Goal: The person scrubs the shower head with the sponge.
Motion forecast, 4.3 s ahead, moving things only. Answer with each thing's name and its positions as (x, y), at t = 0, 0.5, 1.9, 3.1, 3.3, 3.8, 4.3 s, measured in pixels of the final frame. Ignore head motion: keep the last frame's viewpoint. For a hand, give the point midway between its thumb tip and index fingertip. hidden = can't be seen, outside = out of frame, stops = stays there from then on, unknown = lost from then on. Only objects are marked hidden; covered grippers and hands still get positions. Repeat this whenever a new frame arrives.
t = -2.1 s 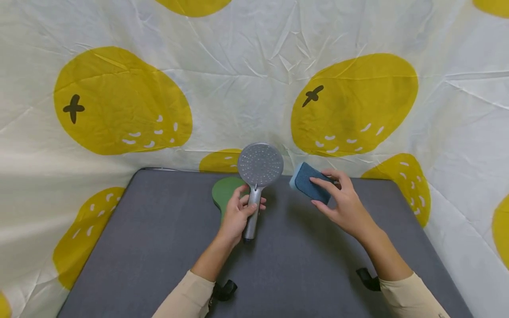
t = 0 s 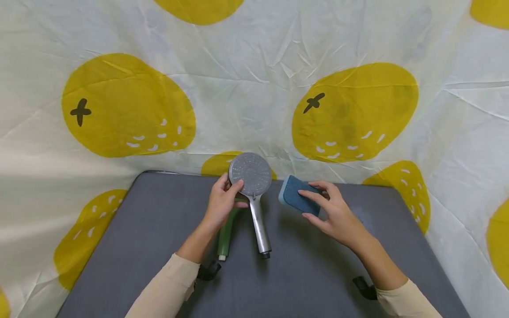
silver shower head: (254, 192) (255, 188) (254, 180) (253, 178) (255, 179) (253, 178) (249, 177)
blue sponge: (301, 196) (277, 190) (270, 226) (271, 228) (270, 211) (268, 200) (273, 226)
left hand: (247, 177) (250, 172) (252, 166) (246, 160) (248, 162) (247, 164) (238, 161)
right hand: (307, 204) (283, 200) (278, 235) (282, 236) (277, 221) (274, 211) (280, 233)

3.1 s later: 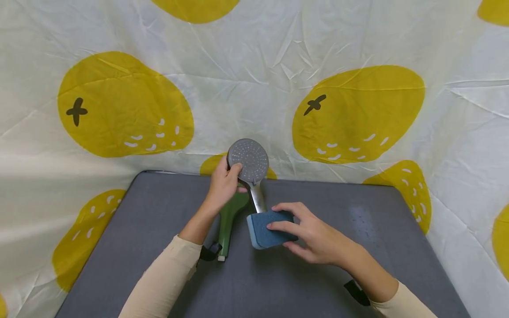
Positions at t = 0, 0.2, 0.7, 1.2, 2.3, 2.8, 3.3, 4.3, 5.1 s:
silver shower head: (252, 178) (254, 179) (252, 178) (248, 177) (243, 178) (244, 181) (238, 174) (237, 173) (249, 177)
blue sponge: (270, 230) (269, 212) (267, 201) (272, 228) (276, 230) (262, 241) (280, 226) (271, 229) (269, 195)
left hand: (245, 160) (247, 162) (246, 165) (237, 161) (230, 163) (233, 166) (226, 162) (222, 162) (235, 165)
right hand: (282, 238) (277, 222) (274, 212) (279, 235) (283, 239) (271, 248) (290, 236) (280, 238) (279, 201)

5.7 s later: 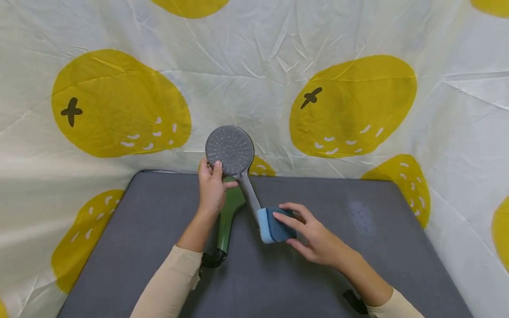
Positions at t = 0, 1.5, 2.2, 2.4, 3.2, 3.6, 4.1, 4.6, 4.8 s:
silver shower head: (239, 170) (242, 172) (242, 174) (241, 172) (243, 172) (248, 173) (255, 175) stops
blue sponge: (276, 224) (277, 199) (287, 201) (288, 201) (294, 201) (295, 200) (287, 194) (276, 186) (274, 198)
left hand: (222, 157) (239, 163) (251, 166) (252, 165) (249, 165) (250, 168) (251, 167) stops
right hand: (285, 227) (284, 207) (296, 209) (297, 209) (304, 209) (304, 209) (295, 203) (284, 194) (282, 204)

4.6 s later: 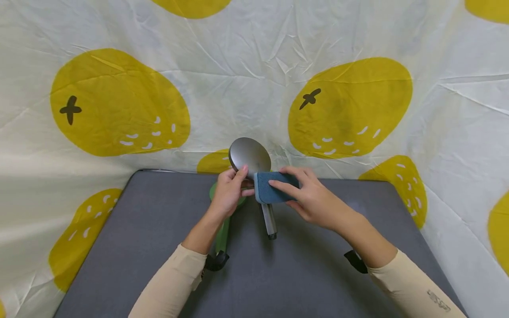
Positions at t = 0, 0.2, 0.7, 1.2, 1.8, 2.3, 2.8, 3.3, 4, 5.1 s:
silver shower head: (257, 171) (255, 175) (249, 175) (247, 168) (250, 168) (244, 166) (248, 173) (246, 171) (245, 169) (253, 168)
blue sponge: (276, 187) (274, 199) (267, 233) (271, 211) (272, 185) (278, 216) (275, 193) (274, 200) (273, 225) (278, 187)
left hand: (256, 168) (254, 167) (250, 169) (247, 165) (250, 167) (243, 163) (247, 169) (243, 167) (243, 162) (251, 166)
right hand: (284, 195) (282, 206) (279, 235) (280, 218) (281, 192) (288, 224) (285, 201) (284, 209) (280, 231) (288, 196)

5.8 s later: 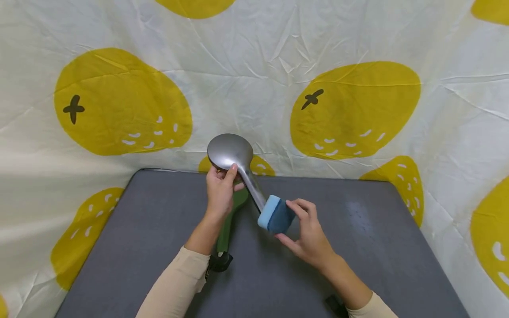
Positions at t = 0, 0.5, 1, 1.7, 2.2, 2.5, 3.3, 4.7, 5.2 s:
silver shower head: (241, 168) (238, 169) (247, 173) (267, 189) (276, 201) (282, 209) (286, 213) (288, 217) (288, 217)
blue sponge: (276, 216) (281, 220) (301, 214) (330, 201) (336, 201) (338, 206) (335, 209) (289, 199) (275, 208)
left hand: (239, 162) (235, 162) (245, 169) (268, 187) (277, 198) (283, 205) (285, 213) (235, 203) (228, 223)
right hand: (289, 219) (292, 224) (314, 219) (339, 206) (343, 207) (346, 212) (343, 215) (296, 205) (281, 213)

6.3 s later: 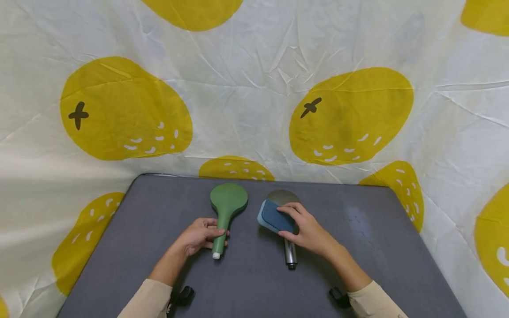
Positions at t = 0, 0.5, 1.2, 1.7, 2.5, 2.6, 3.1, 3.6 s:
blue sponge: (276, 218) (275, 210) (254, 208) (248, 212) (264, 159) (264, 158) (246, 187) (247, 203)
green shower head: (227, 210) (226, 200) (244, 197) (249, 196) (253, 203) (254, 202) (251, 197) (250, 190)
left hand: (230, 230) (230, 224) (248, 228) (254, 233) (253, 232) (253, 231) (253, 225) (252, 225)
right hand: (283, 223) (281, 216) (261, 219) (253, 222) (269, 165) (268, 165) (253, 196) (253, 212)

